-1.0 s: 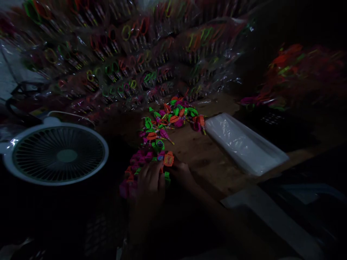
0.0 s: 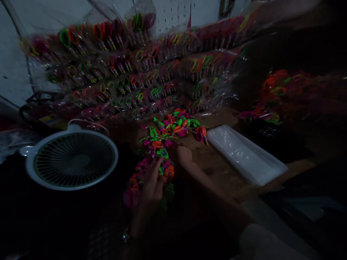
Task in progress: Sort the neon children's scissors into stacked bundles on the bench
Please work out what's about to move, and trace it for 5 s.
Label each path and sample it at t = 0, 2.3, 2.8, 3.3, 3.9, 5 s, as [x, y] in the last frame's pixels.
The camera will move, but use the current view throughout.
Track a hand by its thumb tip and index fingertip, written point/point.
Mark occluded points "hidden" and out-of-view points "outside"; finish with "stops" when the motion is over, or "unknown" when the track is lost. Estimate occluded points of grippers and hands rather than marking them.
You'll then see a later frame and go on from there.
green plastic toy: hidden [182, 165] [188, 188] [177, 184] [172, 183] [172, 183]
orange plastic toy: hidden [171, 153] [171, 153] [171, 153] [171, 153] [177, 196]
left hand: [161, 175]/[162, 159] [167, 172]/[172, 165] [167, 171]/[172, 166] [173, 186]/[171, 169] [175, 192]/[173, 171] [161, 184]/[165, 174]
right hand: [176, 151]/[176, 152] [192, 160]/[184, 158] [178, 197]/[178, 194] [174, 195]/[173, 198] [179, 181]/[173, 179] [175, 200]/[173, 196]

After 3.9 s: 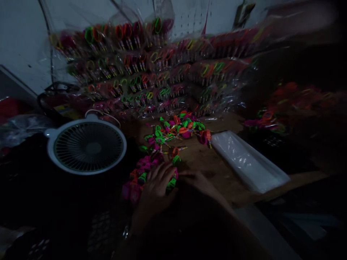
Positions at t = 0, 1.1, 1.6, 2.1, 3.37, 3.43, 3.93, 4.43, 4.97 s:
orange plastic toy: [173, 152] [178, 192] [179, 189] [179, 188] [171, 188] [172, 188] [171, 188] hidden hidden
green plastic toy: [176, 160] [176, 160] [176, 160] [176, 160] [176, 160] [176, 160] [176, 160] [179, 153] [182, 147]
left hand: [177, 187]/[176, 167] [164, 178]/[169, 169] [172, 187]/[175, 177] [178, 195]/[175, 179] [176, 190]/[173, 169] [176, 190]/[173, 169] [175, 190]/[174, 172] [176, 198]/[175, 179] [177, 197]/[174, 180]
right hand: [180, 178]/[175, 176] [175, 196]/[173, 192] [175, 196]/[171, 197] [174, 196]/[170, 199] [174, 199]/[169, 200] [174, 199]/[169, 199] [183, 177]/[179, 172] unknown

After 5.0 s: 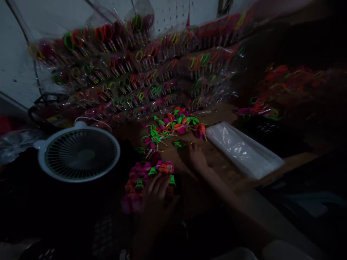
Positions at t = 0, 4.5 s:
green plastic toy: [178, 144] [185, 180]
right hand: [192, 151]/[188, 143] [181, 187]/[175, 179]

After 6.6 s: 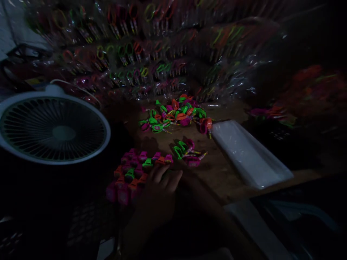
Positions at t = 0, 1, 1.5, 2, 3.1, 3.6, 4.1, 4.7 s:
magenta plastic toy: [192, 160] [181, 171] [170, 168] [169, 167] [169, 167] [169, 167] [169, 167] hidden
green plastic toy: [178, 152] [178, 152] [178, 152] [178, 152] [180, 192] [178, 191] [175, 189] hidden
magenta plastic toy: [190, 145] [190, 145] [190, 145] [190, 145] [190, 145] [190, 145] [192, 159] [195, 176]
left hand: [171, 190]/[182, 174] [165, 187]/[170, 171] [160, 189]/[166, 177] [172, 187]/[168, 165] [160, 177]/[164, 168] [163, 177]/[167, 167] [177, 190]/[178, 174] [176, 190]/[175, 170]

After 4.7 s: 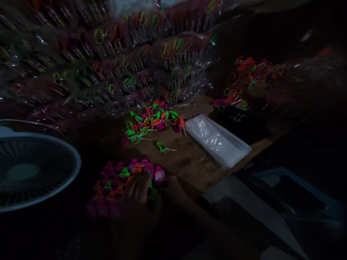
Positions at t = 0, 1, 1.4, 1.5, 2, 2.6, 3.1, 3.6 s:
green plastic toy: [162, 147] [162, 147] [162, 147] [160, 146] [165, 168] [161, 178] [156, 177] [154, 179]
left hand: [156, 194]/[152, 176] [157, 185]/[161, 172] [152, 187]/[158, 177] [150, 190]/[156, 179] [144, 192]/[148, 179] [149, 199]/[154, 185] [153, 189]/[151, 169] [141, 192]/[141, 172]
right hand: [153, 187]/[153, 188] [160, 184]/[153, 186] unknown

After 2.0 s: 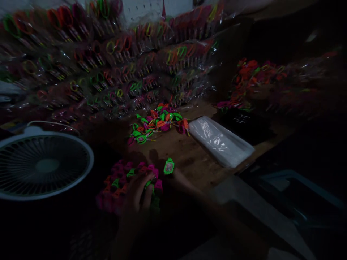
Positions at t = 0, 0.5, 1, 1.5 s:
green plastic toy: [169, 167] [166, 176] [162, 175] [159, 176]
left hand: [150, 186]/[154, 175] [155, 194]/[159, 181] [158, 185]/[156, 165] [148, 186]/[147, 168]
right hand: [161, 177]/[159, 174] [162, 182]/[156, 181] [158, 185]/[156, 185] [162, 182]/[158, 176]

